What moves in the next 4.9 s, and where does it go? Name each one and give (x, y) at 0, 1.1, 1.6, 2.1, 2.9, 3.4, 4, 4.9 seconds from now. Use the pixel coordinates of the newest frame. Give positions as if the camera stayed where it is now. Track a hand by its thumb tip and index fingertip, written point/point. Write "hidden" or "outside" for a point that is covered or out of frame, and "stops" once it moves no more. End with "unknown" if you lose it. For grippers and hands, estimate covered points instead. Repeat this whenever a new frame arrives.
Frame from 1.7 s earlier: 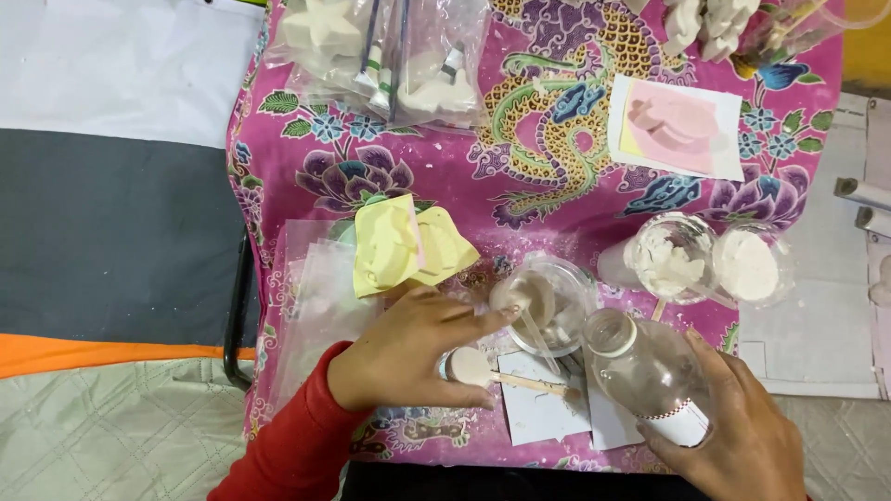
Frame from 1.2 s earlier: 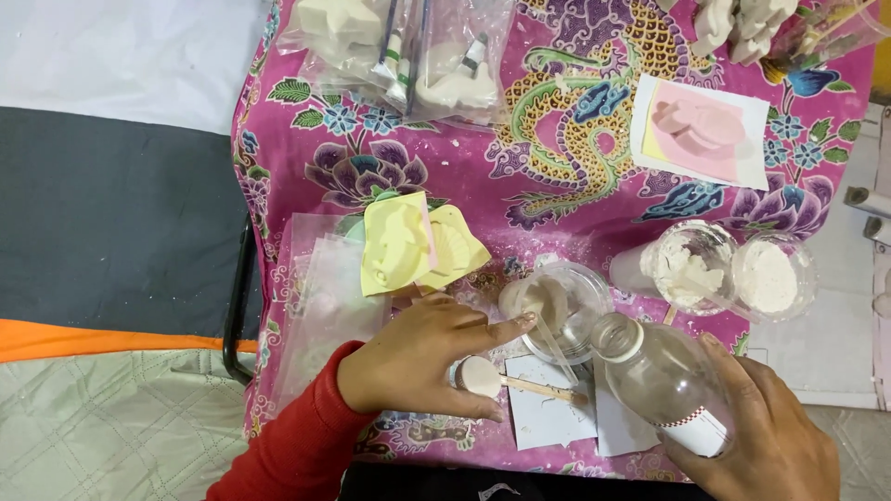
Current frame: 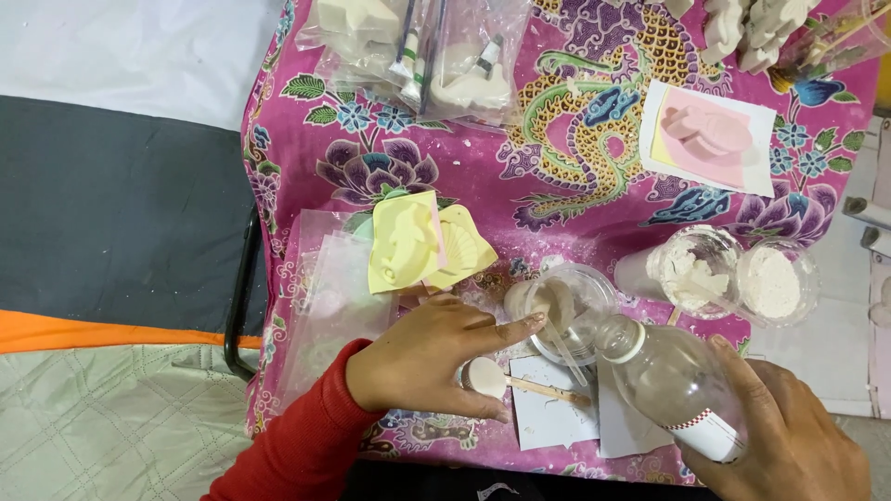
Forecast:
clear plastic water bottle: (674, 390) (658, 446) outside (739, 453) (879, 372) (846, 372) (821, 368) (821, 368)
white bottle cap: (483, 379) outside outside hidden outside outside outside hidden
clear plastic mixing cup: (567, 313) (572, 307) (572, 307) (572, 307) (564, 319) (553, 298) (546, 318) (554, 323)
clear plastic spoon: (562, 349) hidden hidden hidden hidden hidden (563, 374) (557, 335)
left hand: (502, 415)/(541, 322) outside/(666, 417) outside outside (575, 381)/(525, 245) (577, 366)/(501, 234) (568, 360)/(544, 284) (567, 349)/(546, 301)
right hand: (686, 436)/(723, 342) (608, 479)/(718, 411) outside/(686, 455) unknown

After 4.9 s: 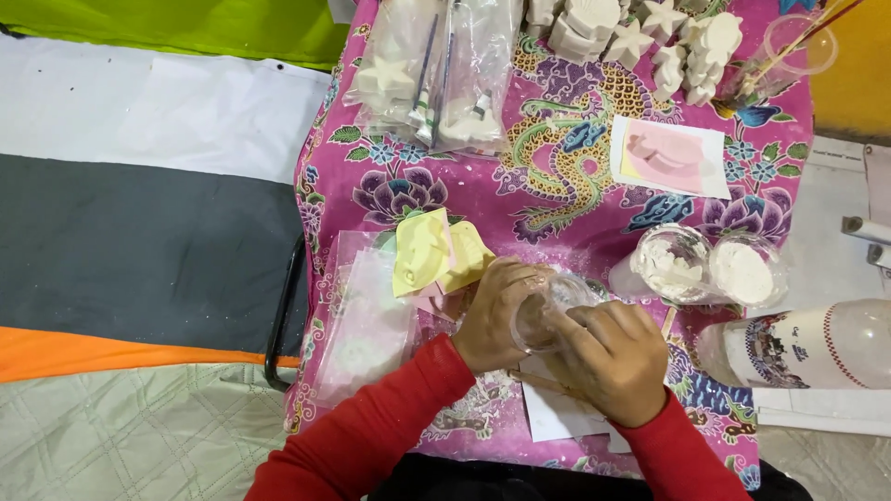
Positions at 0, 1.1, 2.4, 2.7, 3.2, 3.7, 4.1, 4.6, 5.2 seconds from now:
clear plastic mixing cup: (551, 312) (549, 312) (546, 320) (552, 321) (548, 319) (544, 319) (551, 324) (553, 332) (555, 331)
clear plastic spoon: (548, 309) (535, 318) (538, 326) (547, 332) (549, 328) (535, 328) (547, 325) (558, 326) (552, 336)
left hand: (564, 333)/(539, 285) (553, 326)/(531, 290) (554, 334)/(526, 293) (554, 327)/(540, 303) (561, 343)/(525, 295) (556, 340)/(529, 284) (555, 358)/(554, 288) (564, 368)/(574, 300) (552, 379)/(559, 302)
right hand: (553, 322)/(553, 316) (534, 344)/(539, 332) (546, 351)/(542, 345) (560, 320)/(561, 341) (567, 326)/(565, 314) (544, 352)/(542, 344) (550, 356)/(543, 344) (575, 332)/(570, 344) (566, 338)/(557, 336)

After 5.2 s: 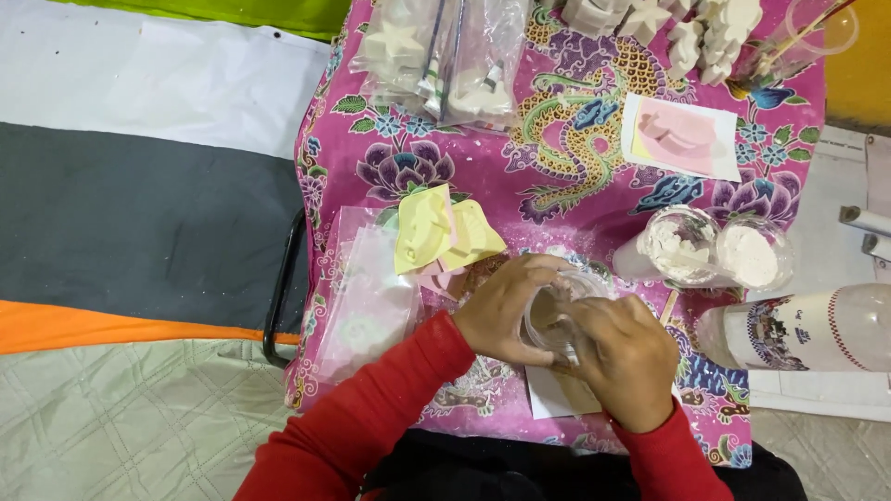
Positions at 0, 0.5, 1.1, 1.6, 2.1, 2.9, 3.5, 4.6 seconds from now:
clear plastic spoon: (561, 315) (560, 316) (574, 307) (577, 325) (564, 323) (565, 323) (562, 315) (566, 330)
left hand: (558, 358)/(569, 282) (555, 354)/(577, 277) (560, 368)/(580, 282) (572, 366)/(579, 290) (573, 364)/(579, 293) (569, 360)/(582, 287) (550, 361)/(575, 281) (572, 367)/(583, 294)
right hand: (574, 317)/(566, 315) (542, 355)/(555, 320) (589, 310)/(582, 315) (595, 323)/(584, 316) (569, 333)/(564, 332) (585, 326)/(568, 318) (582, 334)/(572, 338) (580, 337)/(578, 337)

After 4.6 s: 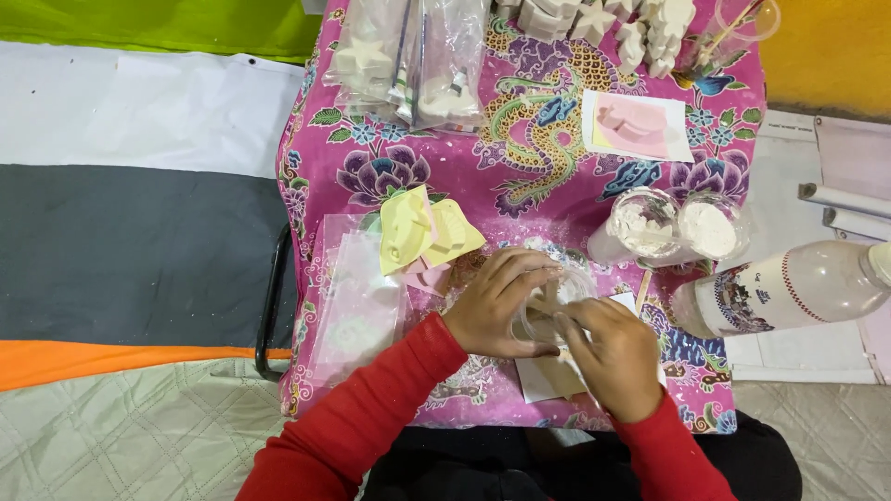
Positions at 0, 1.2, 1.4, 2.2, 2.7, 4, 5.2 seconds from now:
clear plastic spoon: (547, 312) (557, 296) (548, 304) (549, 292) (541, 293) (552, 298) (553, 289)
right hand: (561, 316)/(560, 317) (575, 295)/(571, 304) (564, 315)/(566, 327) (557, 294)/(558, 309) (557, 298)/(554, 311) (579, 307)/(564, 306) (567, 300)/(567, 312)

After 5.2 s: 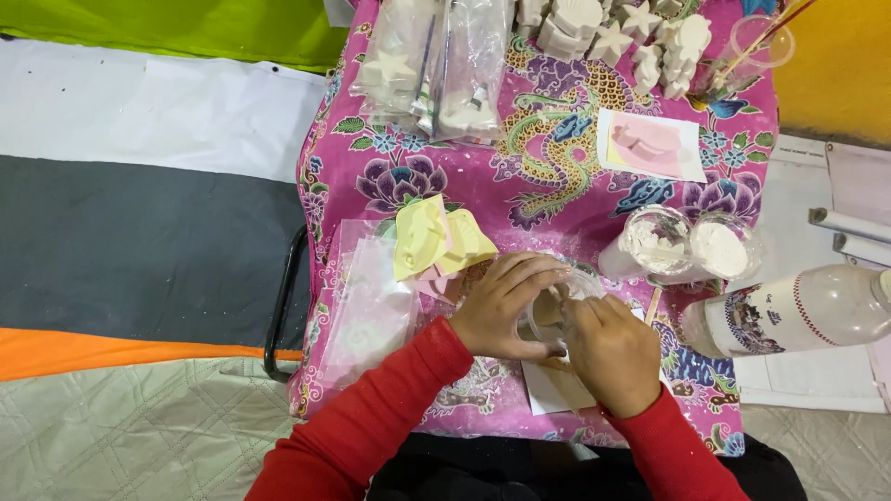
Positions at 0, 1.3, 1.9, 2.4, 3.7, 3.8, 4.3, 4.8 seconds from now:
right hand: (577, 312)/(576, 323) (564, 321)/(570, 327) (559, 320)/(569, 332) (575, 320)/(563, 312) (559, 344)/(552, 315) (572, 326)/(557, 315) (569, 320)/(572, 329) (567, 315)/(570, 332)

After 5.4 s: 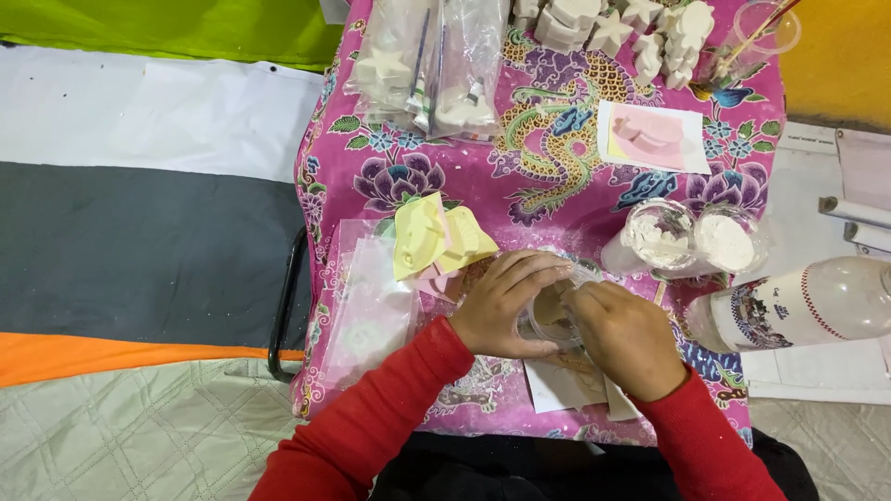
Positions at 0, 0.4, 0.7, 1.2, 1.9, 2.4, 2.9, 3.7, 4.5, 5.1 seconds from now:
clear plastic mixing cup: (561, 305) (561, 307) (561, 303) (561, 306) (562, 306) (561, 305) (560, 298) (563, 262) (573, 242) (580, 239)
clear plastic spoon: (565, 295) (557, 301) (566, 294) (567, 292) (574, 292) (578, 293) (572, 307) (571, 283) (574, 262) hidden
yellow dolphin silicone mold: (419, 235) (419, 235) (419, 235) (419, 235) (419, 235) (419, 235) (419, 235) (419, 232) (418, 234) (358, 225)
yellow shell silicone mold: (469, 238) (469, 238) (469, 238) (469, 238) (469, 238) (469, 238) (469, 238) (469, 238) (469, 238) (449, 254)
left hand: (562, 342)/(570, 275) (562, 345)/(569, 273) (562, 345)/(570, 275) (564, 344)/(570, 274) (565, 347)/(570, 276) (563, 348)/(570, 276) (561, 340)/(561, 265) (461, 303)/(453, 242) (428, 264)/(432, 236) (362, 237)/(355, 214)
right hand: (580, 308)/(582, 321) (582, 322)/(560, 306) (591, 311)/(579, 305) (593, 303)/(574, 293) (597, 305)/(588, 308) (604, 309)/(589, 302) (584, 309)/(608, 264) (581, 285)/(584, 287) (575, 285)/(584, 270) (423, 226)/(415, 222)

